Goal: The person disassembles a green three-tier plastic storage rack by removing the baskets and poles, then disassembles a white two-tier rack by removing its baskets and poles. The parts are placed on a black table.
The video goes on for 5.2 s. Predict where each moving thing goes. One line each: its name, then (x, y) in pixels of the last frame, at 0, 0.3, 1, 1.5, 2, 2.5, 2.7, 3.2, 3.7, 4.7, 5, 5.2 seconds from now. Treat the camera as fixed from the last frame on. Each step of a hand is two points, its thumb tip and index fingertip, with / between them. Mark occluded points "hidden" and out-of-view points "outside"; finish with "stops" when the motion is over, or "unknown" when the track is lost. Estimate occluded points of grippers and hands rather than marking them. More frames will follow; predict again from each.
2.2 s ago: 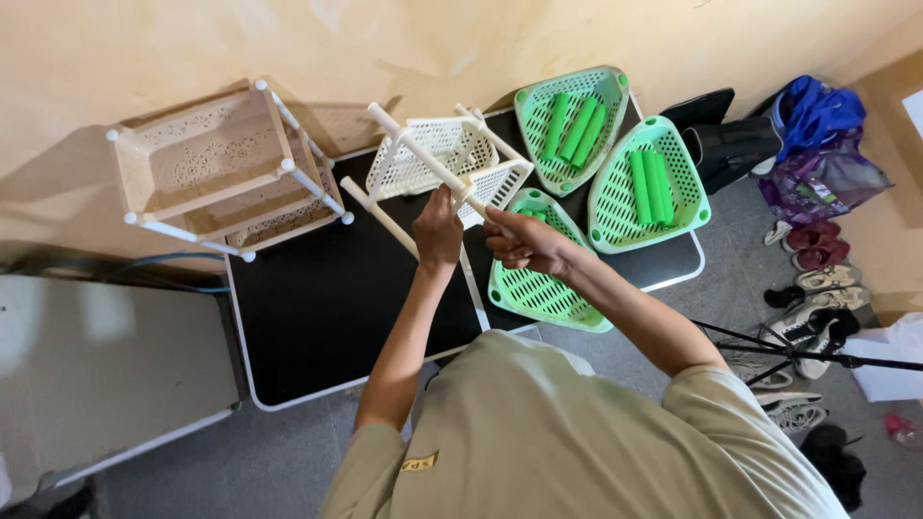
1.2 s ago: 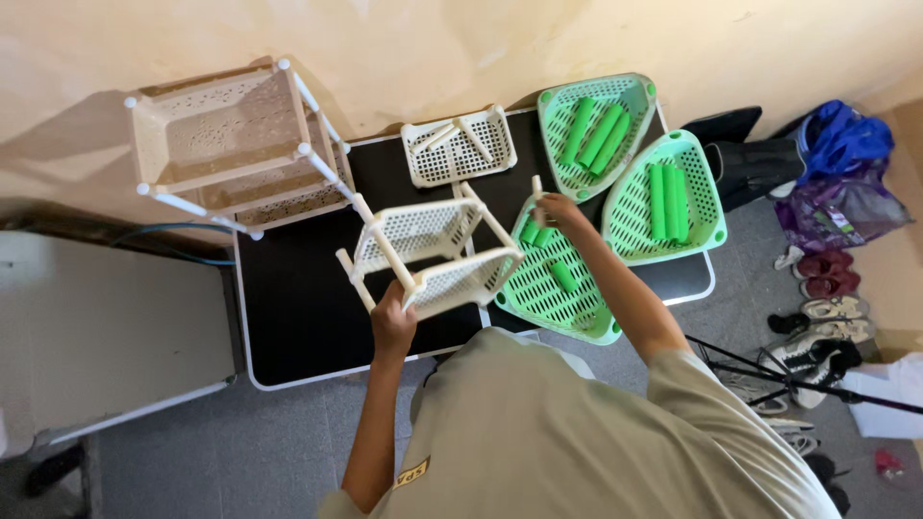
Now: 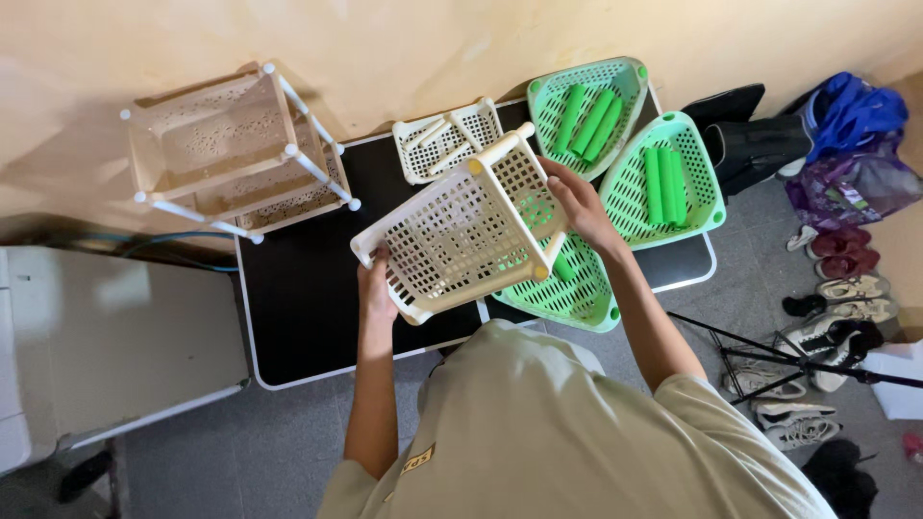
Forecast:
white perforated basket tray: (444, 245) (440, 226) (465, 203) (486, 177) (470, 185) (473, 172) (474, 175) (475, 163) (486, 136) (453, 164) stops
white basket tier with poles: (522, 199) (523, 211) (512, 279) (507, 256) (510, 264) (517, 242) (513, 247) (515, 239) (527, 223) (518, 245) (516, 246) (514, 254)
left hand: (383, 250)/(389, 240) (404, 245)/(417, 239) (457, 182)/(465, 174) (493, 149)/(494, 153) (486, 148)/(483, 157) (479, 142)/(478, 154) (479, 145)/(479, 151) (477, 138)/(478, 143) (440, 154)/(457, 152) (490, 114)/(473, 136) (483, 104)/(472, 121) (474, 101)/(460, 119)
right hand: (550, 183)/(537, 161) (573, 204)/(569, 159) (518, 216)/(525, 215) (494, 179)/(503, 201) (492, 176)/(500, 207) (489, 182)/(506, 186) (486, 185)/(504, 196) (490, 184)/(502, 188) (574, 117)/(578, 103) (497, 155)/(514, 188) (501, 165)/(517, 174) (498, 173)/(521, 178)

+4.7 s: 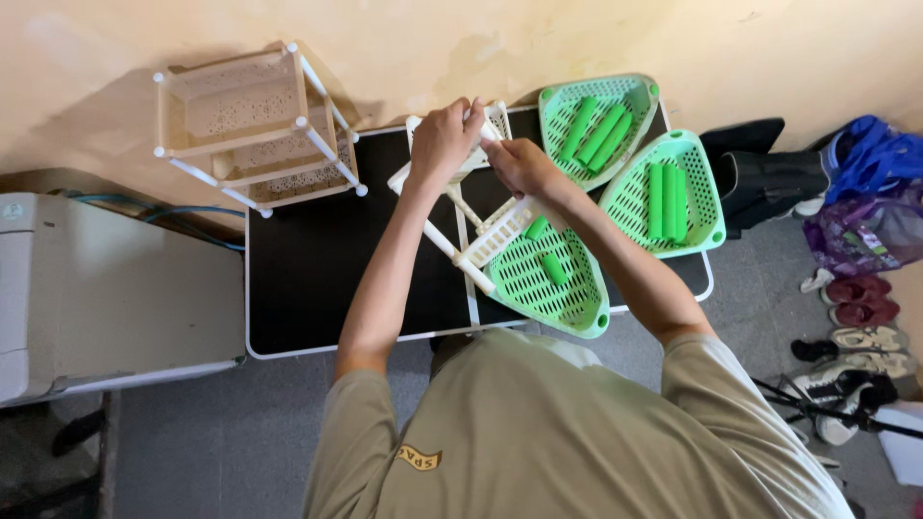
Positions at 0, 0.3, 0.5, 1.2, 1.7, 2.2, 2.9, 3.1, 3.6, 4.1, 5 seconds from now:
white perforated basket tray: (444, 147) (445, 146) (438, 146) (449, 137) (442, 137) (445, 136) (456, 121) (463, 105) (465, 113) (454, 120) (399, 91)
white basket tier with poles: (502, 228) (500, 229) (497, 235) (501, 234) (483, 226) (486, 233) (502, 211) (502, 198) (512, 192) (529, 191) (592, 162)
left hand: (480, 100)/(465, 122) (473, 91)/(465, 107) (463, 85)/(452, 104) (352, 105)/(367, 138) (465, 103)/(468, 94) (463, 92)/(468, 90) (453, 84)/(452, 106) (478, 73)/(470, 96) (483, 56)/(477, 84) (488, 54)/(474, 80) (454, 19)/(431, 56)
right hand: (485, 140)/(501, 173) (488, 149)/(505, 160) (483, 155)/(507, 163) (541, 98)/(540, 130) (480, 138)/(496, 160) (477, 143)/(486, 171) (498, 113)/(503, 139) (481, 109)/(492, 140) (482, 103)/(497, 123) (486, 106)/(509, 122) (530, 123)/(539, 117)

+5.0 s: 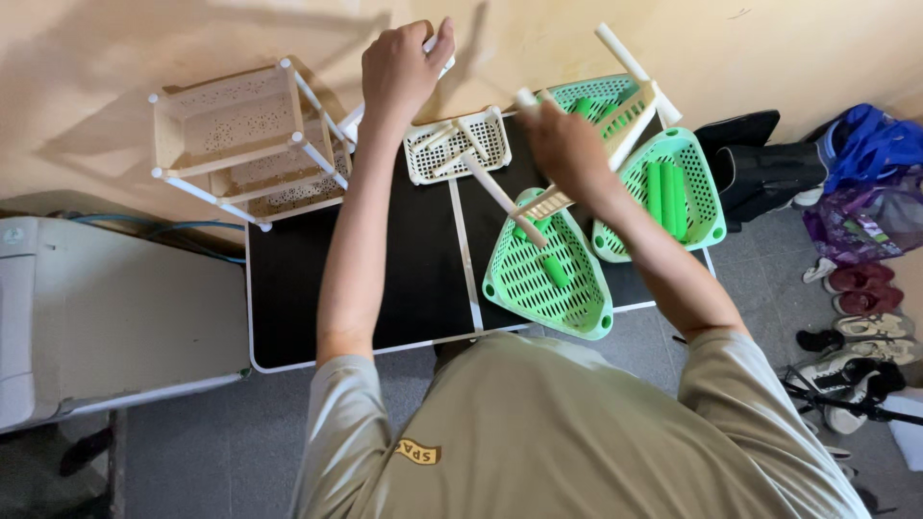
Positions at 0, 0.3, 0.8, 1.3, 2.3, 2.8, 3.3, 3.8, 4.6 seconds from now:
white perforated basket tray: (397, 94) (454, 119) (438, 234) (441, 212) (466, 190) stops
white basket tier with poles: (591, 161) (618, 184) (641, 172) (643, 154) (571, 112) (429, 129) (474, 137) (467, 118) (445, 135)
white plastic pole: hidden hidden hidden hidden hidden hidden (505, 164) (484, 157) (489, 160)
left hand: (450, 20)/(428, 57) (447, 175)/(428, 178) (425, 282)/(422, 274) (414, 252)/(424, 245) (483, 185)/(502, 185) (430, 174)/(421, 156) (442, 196)/(441, 170) (439, 155)/(437, 124) (419, 153)/(419, 131)
right hand: (529, 123)/(538, 117) (633, 109)/(630, 112) (679, 106)/(679, 133) (689, 90)/(693, 120) (633, 126)/(634, 154) (554, 177)/(560, 159) (514, 154)/(503, 161) (480, 169)/(496, 176) (486, 169)/(501, 179)

